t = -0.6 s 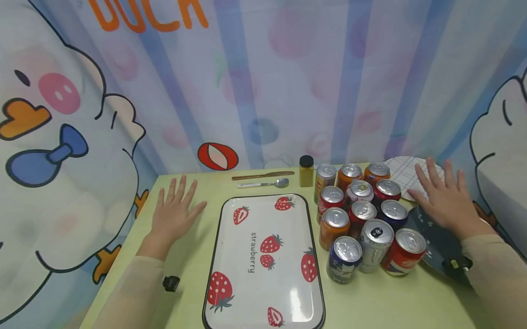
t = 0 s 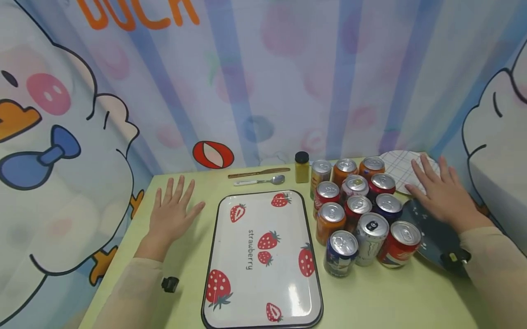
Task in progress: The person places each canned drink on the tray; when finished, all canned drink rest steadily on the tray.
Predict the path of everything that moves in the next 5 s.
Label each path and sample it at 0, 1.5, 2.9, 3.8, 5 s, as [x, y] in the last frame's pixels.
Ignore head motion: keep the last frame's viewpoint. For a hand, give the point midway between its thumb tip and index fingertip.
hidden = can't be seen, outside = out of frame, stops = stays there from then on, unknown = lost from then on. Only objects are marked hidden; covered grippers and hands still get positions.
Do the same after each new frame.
blue Pepsi can: [340, 254] [340, 254] [282, 233] [237, 203] [237, 203]
right hand: [397, 171] [334, 238] [280, 225] [235, 193] [316, 208]

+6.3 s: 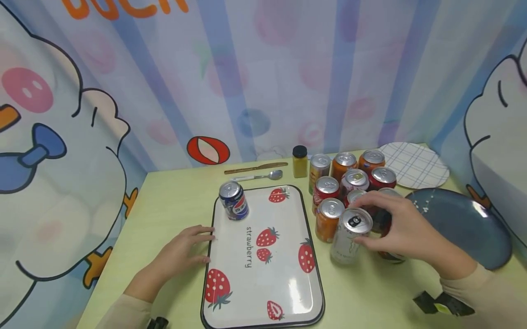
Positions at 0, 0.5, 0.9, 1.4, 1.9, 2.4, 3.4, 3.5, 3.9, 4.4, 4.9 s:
tall slim silver can: [350, 237] [289, 209] [264, 190] [260, 191] stops
red cola can with white and blue pattern: [402, 240] [402, 240] [402, 240] [402, 240] [402, 240] [402, 240] [400, 242] [400, 242] [375, 248] [309, 229] [290, 200]
right hand: [344, 218] [285, 195] [262, 179] [256, 176] [269, 183] [325, 204] [390, 230] [390, 229] [368, 234] [309, 217] [285, 189]

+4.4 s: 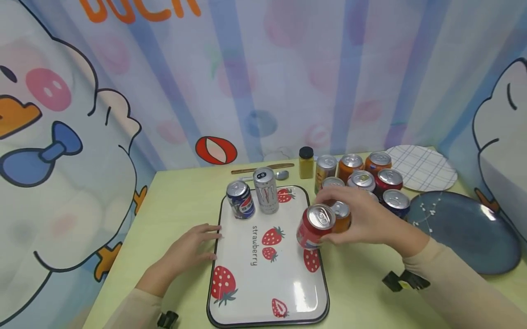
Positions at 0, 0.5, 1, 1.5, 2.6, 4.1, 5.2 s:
red cola can with white and blue pattern: [315, 227] [297, 200] [294, 193] stops
orange Fanta can: [340, 217] [340, 217] [340, 217] [340, 217] [334, 220] [245, 223] [241, 223]
right hand: [315, 217] [291, 189] [288, 183] [293, 185] [331, 210] [244, 213] [293, 201]

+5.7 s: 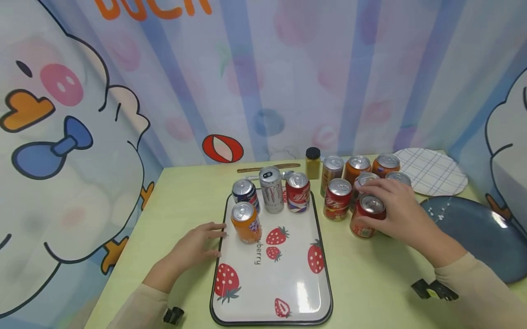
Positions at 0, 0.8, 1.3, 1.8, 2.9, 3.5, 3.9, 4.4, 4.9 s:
red soda can: [367, 216] [367, 217] [344, 221] [292, 218] [273, 216] stops
dark blue soda can: [397, 214] [397, 214] [397, 214] [397, 214] [397, 214] [397, 214] [396, 216] [395, 217] [352, 222]
right hand: [350, 203] [360, 206] [339, 212] [289, 209] [293, 206] [366, 208] [389, 203] [387, 205] [346, 211]

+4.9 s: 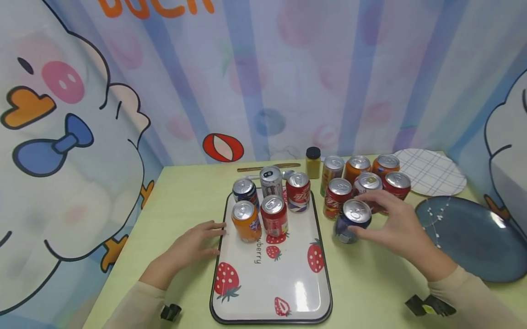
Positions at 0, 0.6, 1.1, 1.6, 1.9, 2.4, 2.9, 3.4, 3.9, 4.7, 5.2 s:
dark blue soda can: [352, 221] [307, 214] [302, 212] stops
red Coca-Cola can: [395, 186] [395, 186] [395, 186] [395, 186] [395, 186] [392, 191] [388, 211] [334, 229] [266, 245] [246, 249] [247, 251]
right hand: [346, 210] [302, 205] [297, 202] [340, 191] [375, 183] [384, 183] [382, 200] [327, 220] [260, 239] [243, 237] [302, 218]

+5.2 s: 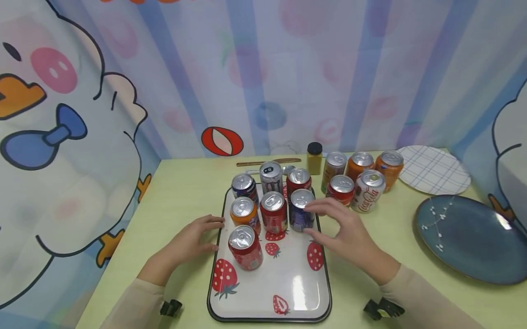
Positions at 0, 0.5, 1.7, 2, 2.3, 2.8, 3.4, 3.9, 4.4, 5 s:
white Coca-Cola can: [367, 190] [368, 192] [348, 220] [308, 239] [282, 243] [276, 242] stops
red can with yellow print: [339, 189] [339, 189] [339, 189] [339, 189] [339, 189] [339, 189] [339, 189] [340, 198] [343, 207] [322, 236]
right hand: [302, 216] [362, 181] [340, 209] [304, 226] [279, 231] [272, 231] [317, 204] [335, 185] [335, 194] [313, 222]

